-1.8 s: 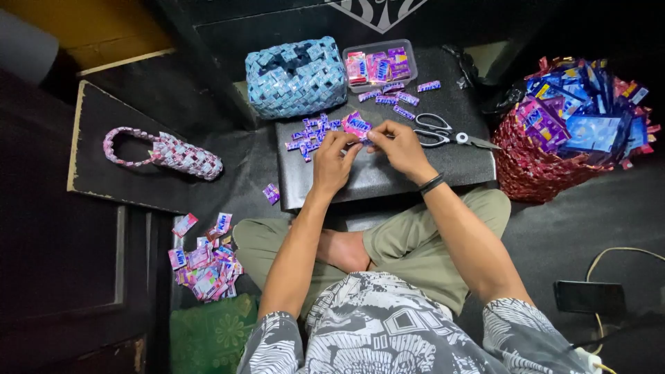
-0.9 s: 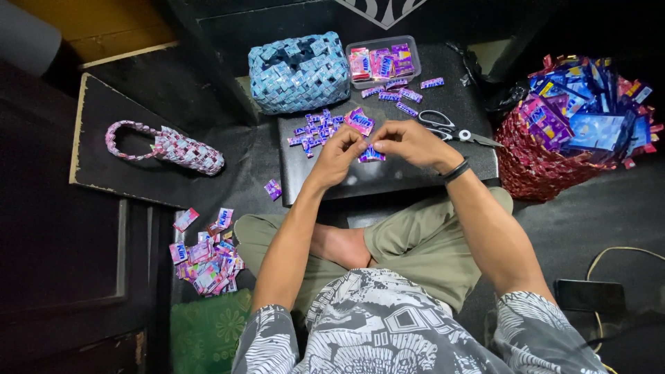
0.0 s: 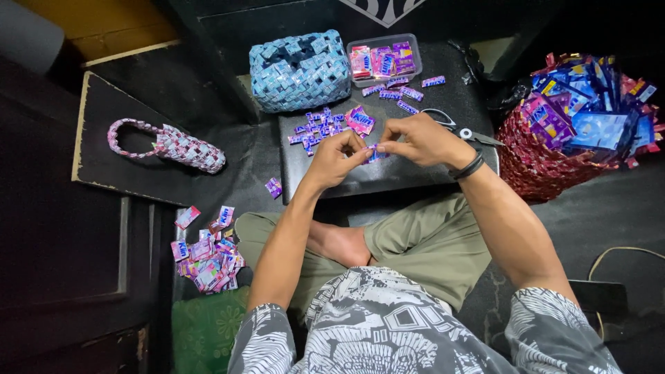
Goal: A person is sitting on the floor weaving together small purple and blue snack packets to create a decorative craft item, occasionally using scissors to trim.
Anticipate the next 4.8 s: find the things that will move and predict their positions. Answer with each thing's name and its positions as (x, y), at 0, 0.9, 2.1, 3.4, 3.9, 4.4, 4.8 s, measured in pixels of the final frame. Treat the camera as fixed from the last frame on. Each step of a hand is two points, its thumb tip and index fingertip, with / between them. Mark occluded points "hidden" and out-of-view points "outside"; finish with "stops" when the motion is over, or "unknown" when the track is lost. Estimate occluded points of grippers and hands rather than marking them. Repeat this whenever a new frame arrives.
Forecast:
small purple and blue wrapper: (374, 153) (372, 142) (369, 134) (371, 139) (369, 139) (363, 145) (359, 154)
left hand: (373, 152)/(361, 156) (371, 138)/(370, 134) (376, 136)/(369, 127) (375, 149)/(370, 142) (373, 142)/(368, 135) (361, 142)/(358, 138) (358, 146)/(354, 142)
right hand: (379, 150)/(386, 147) (377, 132)/(375, 128) (376, 126)/(379, 126) (371, 135)/(375, 134) (370, 130)/(371, 130) (368, 137)/(368, 132) (362, 154)/(360, 145)

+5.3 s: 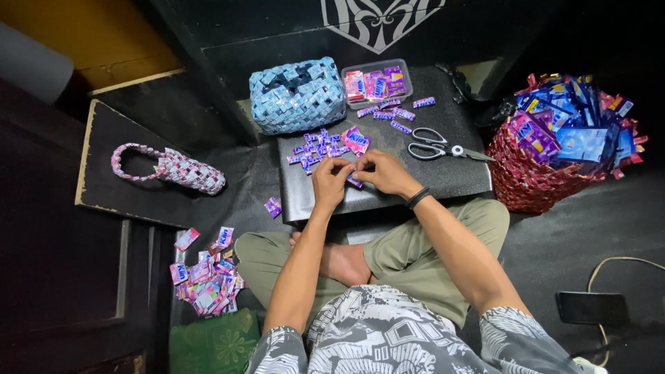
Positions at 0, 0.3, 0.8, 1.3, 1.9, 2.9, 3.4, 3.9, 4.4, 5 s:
small purple and blue wrapper: (354, 179) (351, 177) (351, 172) (362, 165) (361, 169) (362, 175) (367, 170) stops
left hand: (354, 165)/(349, 163) (350, 163)/(345, 164) (350, 163)/(344, 163) (359, 165)/(355, 161) (363, 171)/(353, 172) (358, 164)/(352, 172) (364, 164)/(361, 169) (365, 167)/(366, 167) stops
right hand: (353, 178)/(360, 170) (351, 180)/(358, 173) (351, 176)/(356, 167) (366, 160)/(366, 152) (363, 165)/(358, 162) (368, 169)/(375, 170) (372, 165)/(373, 162) (372, 165)/(377, 163) (374, 165)/(381, 163) (370, 165)/(376, 167)

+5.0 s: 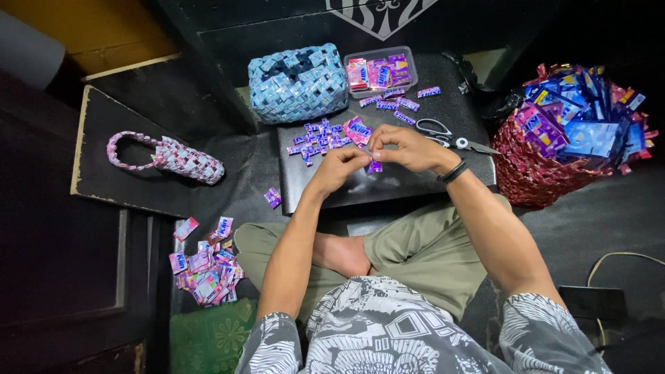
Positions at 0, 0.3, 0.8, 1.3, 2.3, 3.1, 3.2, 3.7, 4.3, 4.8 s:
small purple and blue wrapper: (374, 164) (373, 166) (374, 168) (370, 165) (378, 160) (386, 163) (385, 162) (387, 163) (388, 162) (384, 157)
left hand: (371, 157)/(373, 160) (369, 160)/(369, 164) (371, 159)/(370, 163) (363, 155)/(362, 163) (366, 151)/(369, 156) (372, 159)/(376, 156) (373, 166)/(378, 157) (371, 156)/(371, 142) (376, 150)/(377, 144) (374, 144)/(369, 135)
right hand: (373, 158)/(378, 159) (371, 157)/(380, 162) (371, 159)/(379, 164) (375, 155)/(383, 160) (381, 150)/(382, 147) (385, 152)/(391, 158) (388, 148)/(393, 158) (384, 150)/(389, 158) (386, 149)/(389, 156) (391, 139)/(391, 152)

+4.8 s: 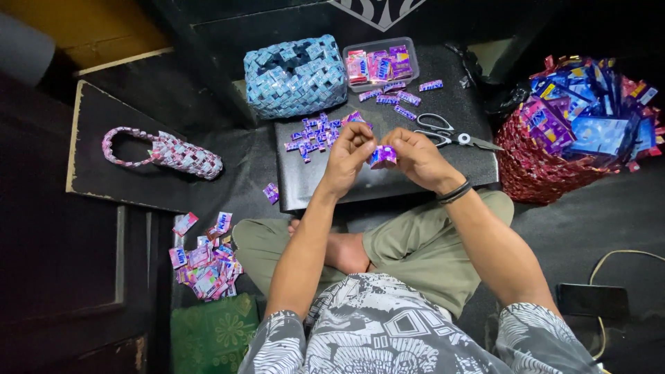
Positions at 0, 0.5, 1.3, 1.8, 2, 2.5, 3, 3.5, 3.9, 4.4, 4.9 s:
small purple and blue wrapper: (382, 156) (377, 164) (376, 123) (374, 124) (375, 125) (375, 120) (370, 122) (365, 118) (364, 119) (363, 120) (355, 120)
left hand: (373, 142)/(367, 133) (375, 146)/(369, 139) (378, 132)/(370, 126) (373, 130)/(370, 125) (369, 128)/(371, 127) (369, 127)/(365, 120) (364, 127)/(361, 121) (365, 127)/(362, 120) (364, 129)/(360, 120) (361, 128)/(354, 119) (354, 128)/(345, 124)
right hand: (390, 138)/(390, 151) (377, 156)/(379, 157) (385, 125)/(383, 128) (377, 130)/(379, 127) (380, 129)/(379, 129) (380, 123)/(378, 126) (374, 123)/(372, 126) (371, 124)/(368, 126) (369, 125)/(369, 120) (365, 128)/(367, 122) (386, 115)/(386, 109)

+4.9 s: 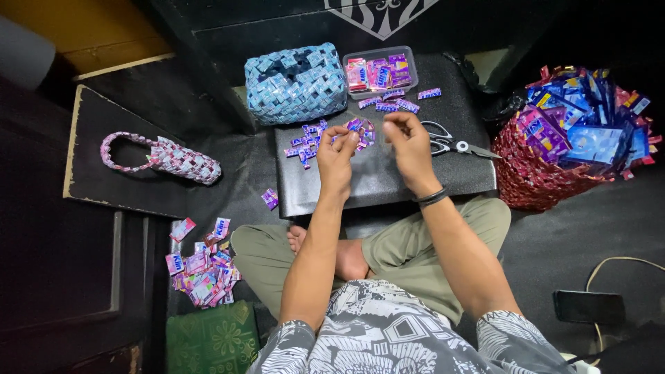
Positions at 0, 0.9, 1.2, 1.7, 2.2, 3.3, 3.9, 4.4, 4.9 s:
small purple and blue wrapper: (356, 128) (374, 136) (376, 135) (378, 135) (381, 138) stops
left hand: (355, 136)/(346, 131) (368, 141)/(356, 139) (368, 140)/(357, 139) (368, 141)/(356, 141) (369, 144)/(357, 142) (380, 151)/(373, 143) (374, 146)/(368, 139) (375, 148)/(367, 142) (368, 147)/(362, 141)
right hand: (387, 123)/(387, 117) (386, 135)/(386, 129) (387, 134)/(387, 130) (390, 133)/(392, 131) (392, 139)/(395, 127) (390, 143)/(388, 131) (393, 135)/(394, 133) (400, 132)/(394, 129) (395, 140)/(397, 127)

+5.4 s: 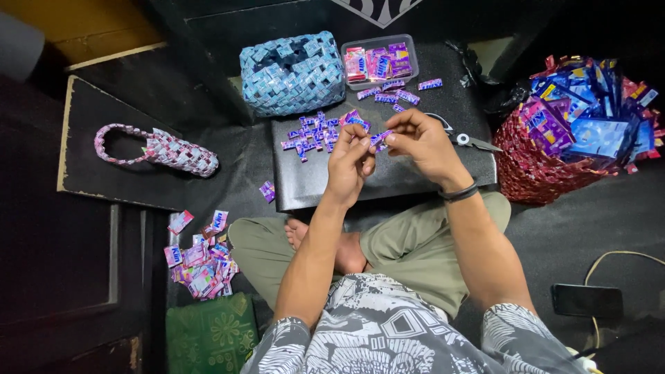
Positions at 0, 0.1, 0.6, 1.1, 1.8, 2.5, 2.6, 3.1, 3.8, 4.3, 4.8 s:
left hand: (366, 139)/(362, 133) (371, 140)/(364, 134) (377, 142)/(371, 137) (372, 135)/(379, 138) (372, 133)/(381, 135) (369, 132)/(378, 134) (368, 132)/(376, 134) (374, 129)/(375, 136) (363, 130)/(359, 125) (374, 135)/(370, 123) (367, 134)/(366, 122)
right hand: (387, 139)/(388, 124) (386, 139)/(382, 128) (403, 124)/(398, 122) (389, 135)/(386, 125) (381, 137)/(385, 127) (378, 139)/(385, 126) (378, 139)/(384, 126) (386, 142)/(385, 138) (389, 134)/(383, 134) (382, 143)/(381, 128) (378, 149)/(375, 132)

